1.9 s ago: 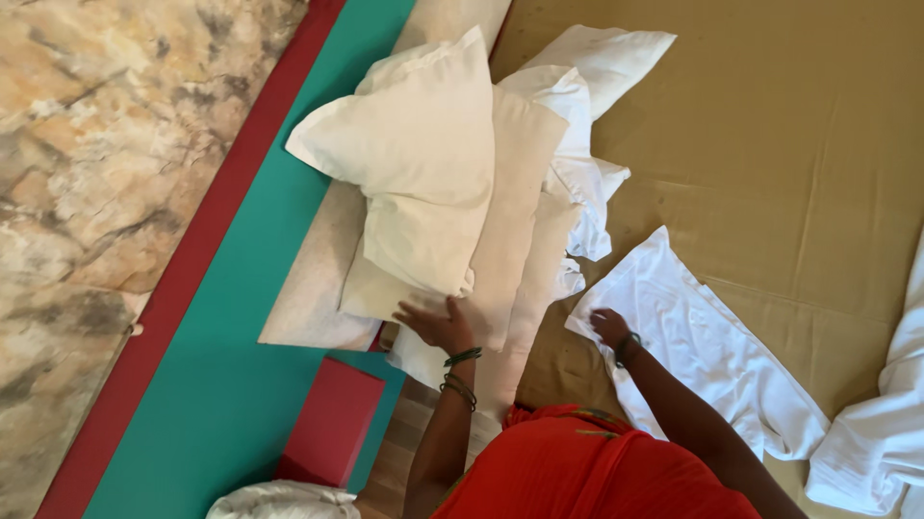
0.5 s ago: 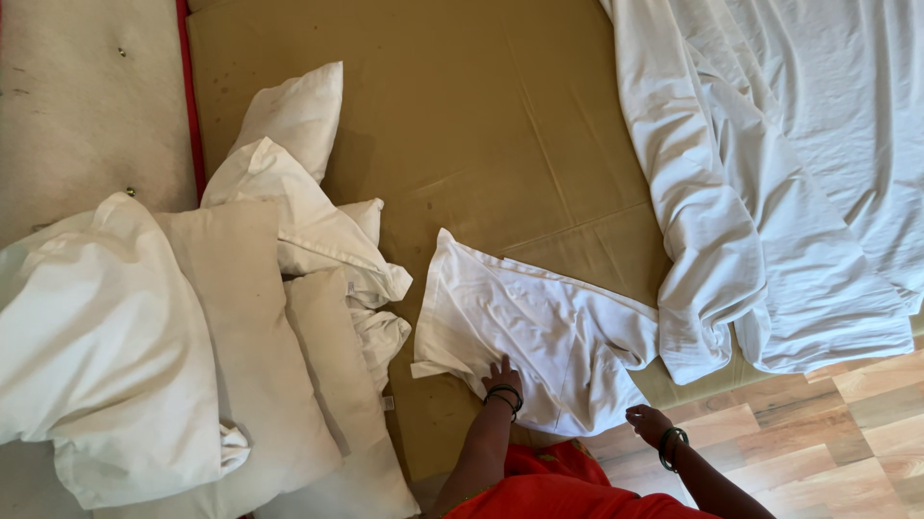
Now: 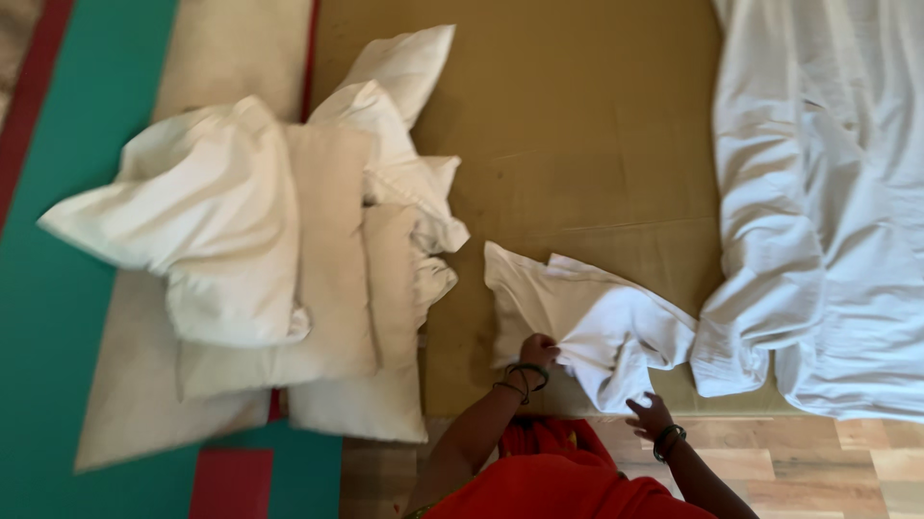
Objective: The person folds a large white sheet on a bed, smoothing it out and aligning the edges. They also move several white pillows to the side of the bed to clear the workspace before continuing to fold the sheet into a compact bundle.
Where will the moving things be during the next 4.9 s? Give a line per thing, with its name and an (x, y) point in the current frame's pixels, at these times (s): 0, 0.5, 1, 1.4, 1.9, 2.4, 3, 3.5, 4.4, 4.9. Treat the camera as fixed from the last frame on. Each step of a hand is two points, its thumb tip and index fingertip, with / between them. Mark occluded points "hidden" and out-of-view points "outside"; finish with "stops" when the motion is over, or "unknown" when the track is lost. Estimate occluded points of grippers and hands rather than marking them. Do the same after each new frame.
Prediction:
small white pillowcase: (589, 320) (502, 355) (232, 256) (232, 256) (232, 256) (232, 256) (232, 256) hidden hidden hidden
large white bed sheet: (830, 202) (830, 202) (830, 202) (830, 202) (830, 202) outside (902, 216) (868, 175) (844, 169) (852, 125)
left hand: (569, 346)/(562, 338) (424, 336)/(412, 324) (463, 332)/(452, 313) (671, 395)/(659, 371) (718, 369)/(707, 354) (749, 348)/(752, 342) (672, 306)/(677, 307) (702, 276)/(725, 264) (709, 187)/(726, 197) (718, 139)/(730, 154)
right hand: (617, 388)/(617, 381) (555, 358)/(541, 347) (584, 377)/(579, 365) (671, 369)/(664, 361) (766, 354)/(755, 353) (751, 326)/(763, 320) (730, 315)/(753, 320) (728, 310)/(746, 304) unknown

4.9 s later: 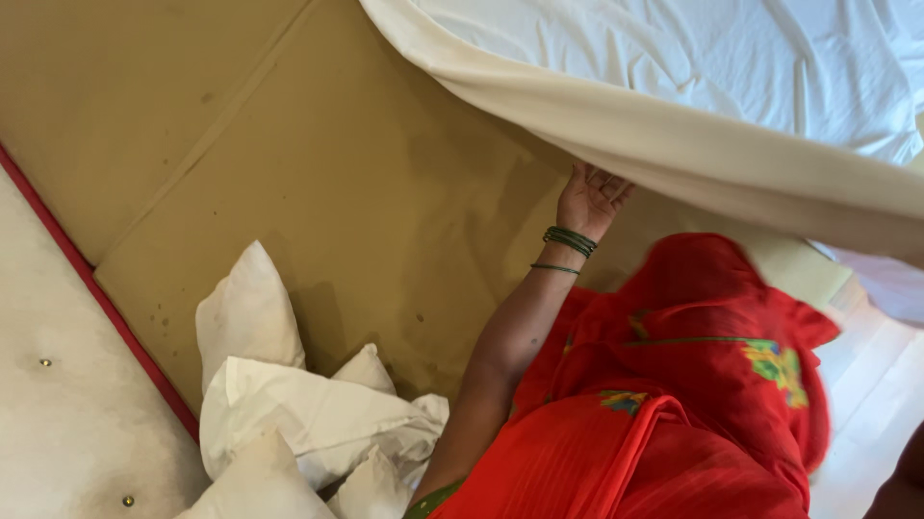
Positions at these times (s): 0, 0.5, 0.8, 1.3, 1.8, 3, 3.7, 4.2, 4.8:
large white bed sheet: (693, 94) (699, 98) (673, 82) (664, 79) (660, 84) (621, 96) (587, 72) (518, 28) outside
left hand: (577, 162)/(597, 162) (571, 184)/(588, 174) (585, 218)/(581, 209) (571, 200)/(567, 196) (521, 160)/(523, 156) (432, 159)/(434, 163) (421, 136)/(424, 133) (349, 76)/(353, 81) outside

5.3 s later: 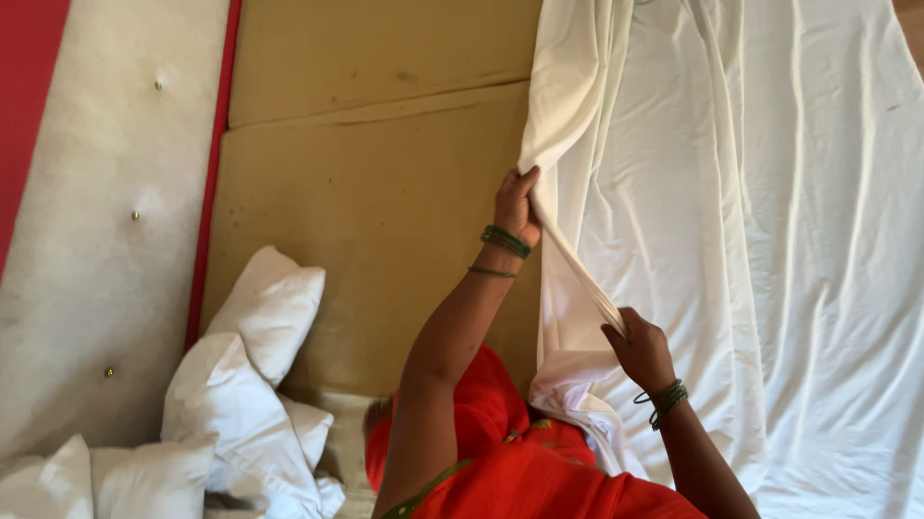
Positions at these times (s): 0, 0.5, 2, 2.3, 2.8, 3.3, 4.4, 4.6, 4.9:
large white bed sheet: (744, 231) (655, 269) (554, 211) (577, 177) (623, 145) (648, 95) (630, 21) (607, 21) (561, 14)
left hand: (534, 171)/(534, 163) (491, 196)/(487, 189) (474, 139)/(465, 141) (500, 159)/(501, 152) (541, 150)/(547, 144) (554, 49)/(545, 54) outside (520, 21)/(523, 13) (489, 40)/(487, 19)
right hand: (604, 327)/(614, 319) (629, 301)/(626, 294) (610, 309)/(621, 285) (538, 240)/(558, 198) (611, 202)/(605, 205) (600, 151)/(617, 116) (574, 27)/(580, 19) (518, 38)/(534, 14) (491, 49)/(490, 37)

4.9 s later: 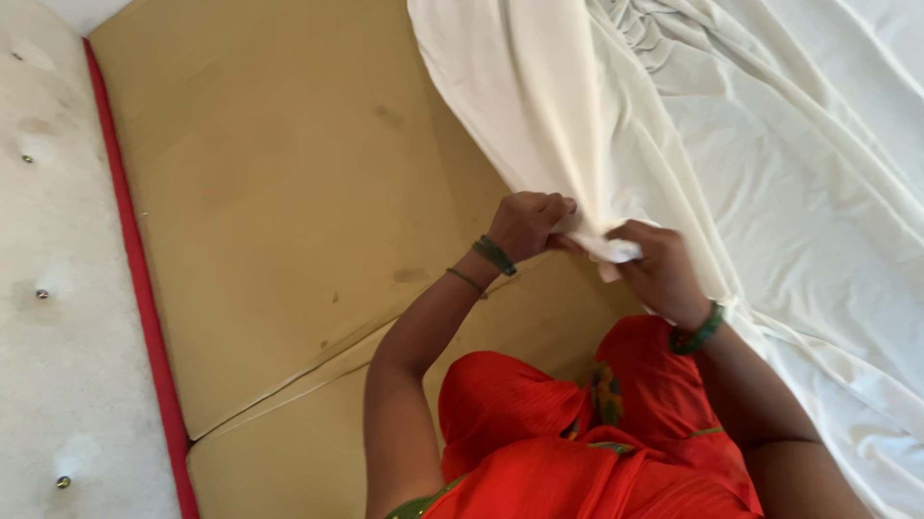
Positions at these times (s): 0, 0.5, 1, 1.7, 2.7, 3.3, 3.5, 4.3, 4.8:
large white bed sheet: (729, 173) (632, 142) (544, 106) (546, 0) outside outside outside outside outside
left hand: (580, 232)/(567, 206) (480, 159)/(491, 141) (475, 172)/(463, 153) (394, 66)/(400, 64) (444, 12)/(441, 18) outside outside outside outside
right hand: (614, 258)/(606, 242) (576, 207)/(588, 203) (470, 171)/(481, 158) (475, 21)/(489, 12) outside outside outside outside outside

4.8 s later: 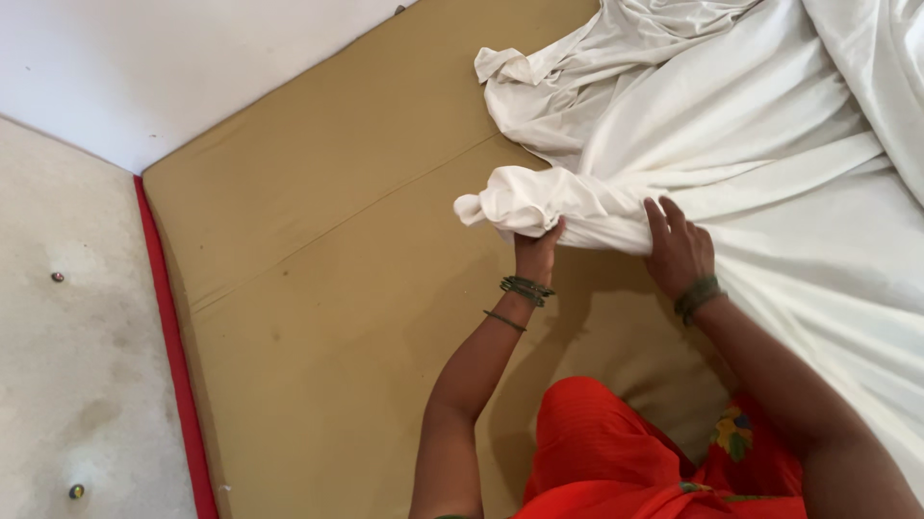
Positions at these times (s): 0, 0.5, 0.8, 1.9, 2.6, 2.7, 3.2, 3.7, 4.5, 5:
large white bed sheet: (772, 173) (785, 124) (792, 89) (732, 81) (708, 65) (700, 46) (628, 50) (576, 80) (461, 100) (430, 78)
left hand: (562, 220)/(548, 203) (552, 179)/(538, 166) (489, 157)/(467, 146) (515, 151)/(508, 158) (457, 127)/(441, 134) (397, 102)/(382, 109) (464, 152)/(423, 139) (434, 175)/(431, 164) (346, 161)/(338, 150) (282, 118)/(273, 103)
right hand: (656, 241)/(649, 199) (677, 154)/(662, 125) (617, 137)/(600, 104) (578, 120)/(580, 119) (569, 55)/(571, 48) (537, 25)/(538, 13) (528, 138)/(511, 87) (493, 109)/(489, 96) (418, 192)/(411, 147) (369, 95)/(356, 78)

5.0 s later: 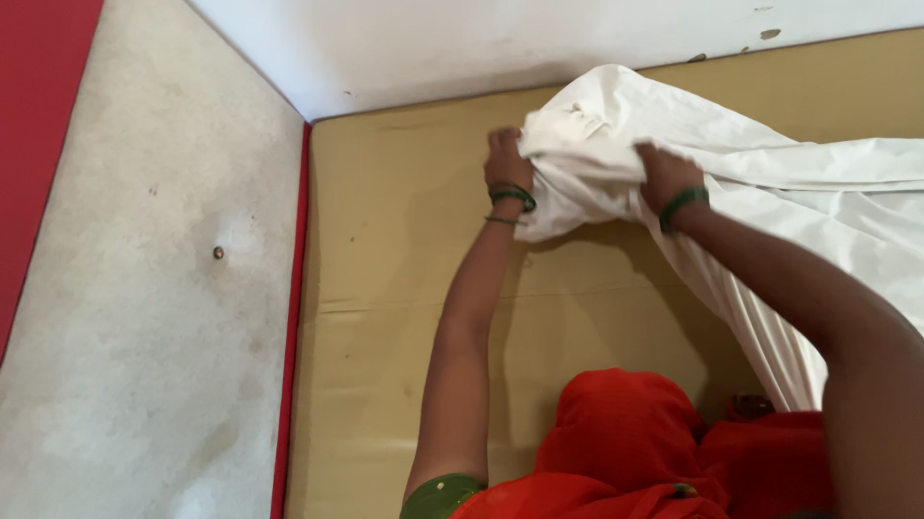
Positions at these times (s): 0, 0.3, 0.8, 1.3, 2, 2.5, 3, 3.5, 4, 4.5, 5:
large white bed sheet: (751, 202) (745, 164) (691, 230) (690, 237) (703, 224) (676, 212) (671, 245) (704, 238) (700, 230) (687, 231) (671, 235)
left hand: (519, 153)/(518, 133) (452, 106)/(430, 85) (478, 237)/(457, 207) (578, 334)/(573, 330) (445, 170)/(444, 168) (310, 229)/(304, 229) (473, 210)/(462, 189) (542, 290)/(535, 281) (498, 231)/(498, 216) (517, 307)/(517, 282) (502, 254)/(484, 243)
right hand: (646, 178)/(639, 150) (578, 45)/(562, 15) (561, 225)/(549, 193) (598, 235)/(593, 216) (599, 291)/(608, 260) (548, 190)/(556, 181) (546, 255)/(533, 252) (630, 195)/(642, 142) (655, 202)/(658, 165) (655, 204)/(660, 168) (616, 184)/(620, 160)

